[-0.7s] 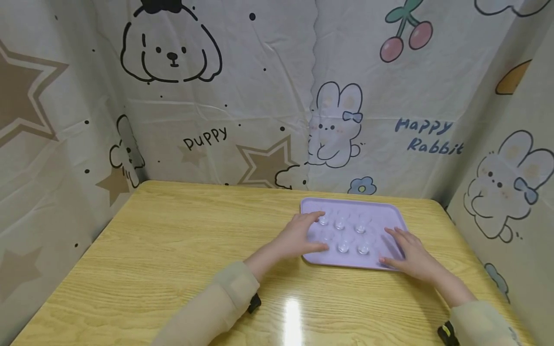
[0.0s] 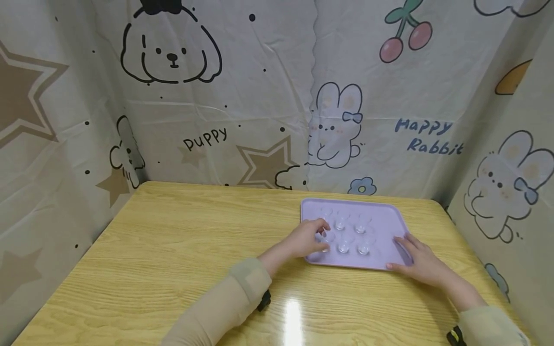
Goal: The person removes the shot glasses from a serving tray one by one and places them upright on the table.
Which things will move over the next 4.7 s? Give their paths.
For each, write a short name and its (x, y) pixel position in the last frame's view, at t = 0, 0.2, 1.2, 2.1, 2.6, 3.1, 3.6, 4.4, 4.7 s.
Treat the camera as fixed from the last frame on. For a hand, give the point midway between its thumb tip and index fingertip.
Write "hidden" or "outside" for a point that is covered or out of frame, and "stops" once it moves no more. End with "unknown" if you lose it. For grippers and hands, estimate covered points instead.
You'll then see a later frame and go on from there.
clear shot glass: (325, 242) (325, 242) (309, 227) (285, 200) (276, 205) stops
left hand: (328, 236) (327, 236) (312, 223) (286, 194) (277, 197) (277, 202) (275, 199) (292, 202) (307, 207)

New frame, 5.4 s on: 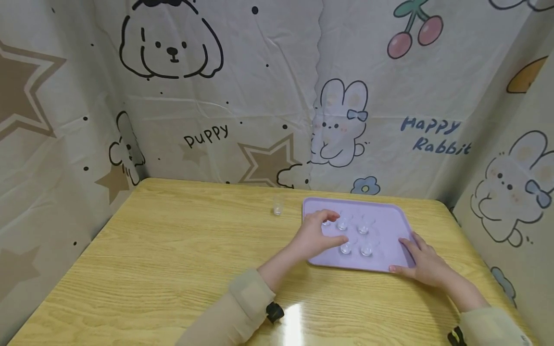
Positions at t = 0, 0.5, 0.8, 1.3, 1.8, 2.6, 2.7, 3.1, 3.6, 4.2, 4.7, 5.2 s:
clear shot glass: (346, 247) (346, 247) (347, 244) (346, 244) (342, 237) (304, 200) (297, 196) (269, 188) (256, 194) (255, 204) stops
left hand: (341, 226) (350, 235) (349, 239) (347, 237) (345, 232) (306, 196) (299, 192) (270, 184) (258, 189) (257, 197) (257, 196) (260, 188)

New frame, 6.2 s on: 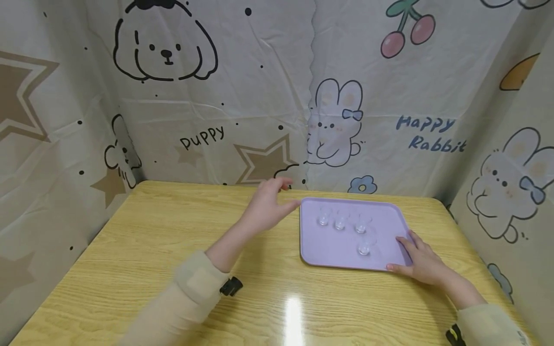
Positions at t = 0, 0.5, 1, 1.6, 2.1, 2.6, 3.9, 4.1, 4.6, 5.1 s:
clear shot glass: (365, 246) (365, 246) (365, 246) (365, 246) (367, 245) (366, 245) (334, 212) (324, 203) (285, 186) (239, 182)
left hand: (295, 191) (327, 199) (360, 215) (369, 238) (365, 240) (365, 240) (334, 207) (324, 198) (287, 182) (242, 178)

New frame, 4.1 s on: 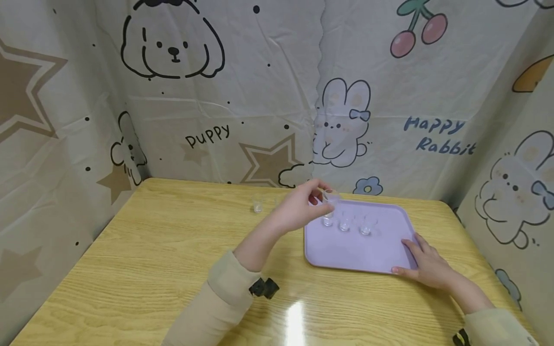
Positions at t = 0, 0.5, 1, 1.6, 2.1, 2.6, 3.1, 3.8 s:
clear shot glass: (330, 204) (291, 186) (244, 181) (232, 192) (233, 203) stops
left hand: (331, 199) (293, 182) (247, 177) (234, 186) (237, 195) (238, 197) (236, 193) (256, 187)

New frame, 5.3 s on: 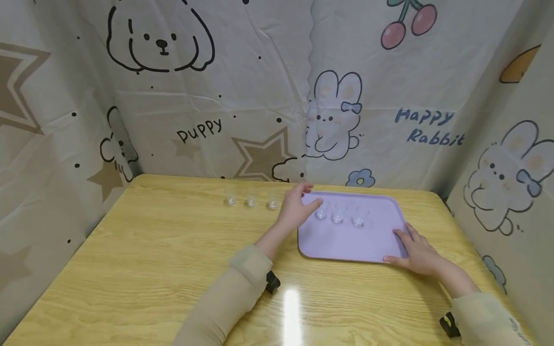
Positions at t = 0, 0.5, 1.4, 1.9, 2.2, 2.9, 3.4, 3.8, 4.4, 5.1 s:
clear shot glass: (321, 211) (321, 211) (320, 209) (317, 203) (316, 198) (291, 197) (276, 209) (273, 218) stops
left hand: (316, 192) (319, 198) (321, 202) (318, 196) (316, 193) (290, 194) (275, 205) (274, 213) (274, 216) (277, 205)

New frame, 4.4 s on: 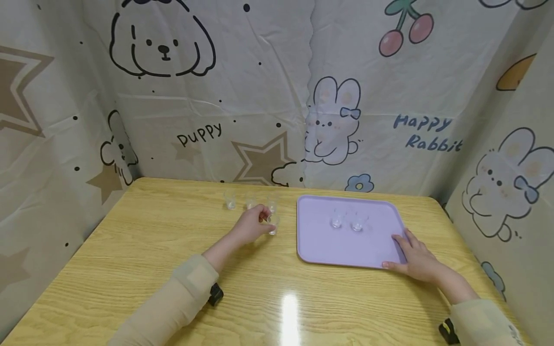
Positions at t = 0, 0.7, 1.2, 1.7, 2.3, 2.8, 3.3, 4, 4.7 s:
clear shot glass: (337, 219) (337, 219) (337, 219) (337, 219) (337, 219) (337, 219) (338, 218) (339, 217) (332, 199)
left hand: (273, 220) (276, 209) (295, 202) (319, 196) (341, 200) (342, 209) (338, 212) (341, 211) (332, 195)

